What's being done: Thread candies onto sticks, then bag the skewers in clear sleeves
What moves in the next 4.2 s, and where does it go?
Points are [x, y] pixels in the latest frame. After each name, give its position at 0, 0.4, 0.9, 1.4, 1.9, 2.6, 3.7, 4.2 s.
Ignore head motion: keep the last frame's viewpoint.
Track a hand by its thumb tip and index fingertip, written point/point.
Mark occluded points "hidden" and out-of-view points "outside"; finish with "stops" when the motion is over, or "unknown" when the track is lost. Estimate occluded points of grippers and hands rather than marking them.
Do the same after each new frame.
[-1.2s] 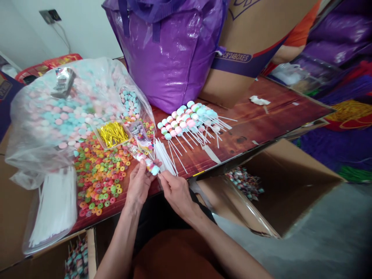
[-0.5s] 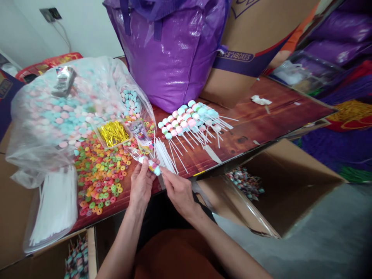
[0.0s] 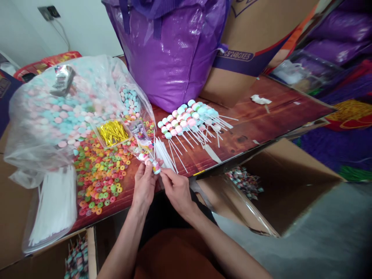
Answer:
left hand: [151, 160]/[152, 160] [148, 159]/[150, 161] [148, 160]/[151, 161] [152, 164]/[151, 165] [153, 168]/[151, 163] [156, 170]/[157, 167] [148, 160]/[149, 160] [157, 164]/[159, 164]
right hand: [163, 173]/[157, 172] [163, 169]/[164, 176] [159, 171]/[164, 174] [163, 168]/[164, 177] [165, 170]/[163, 179] [165, 174]/[162, 181] [161, 176]/[156, 178] [162, 175]/[158, 181]

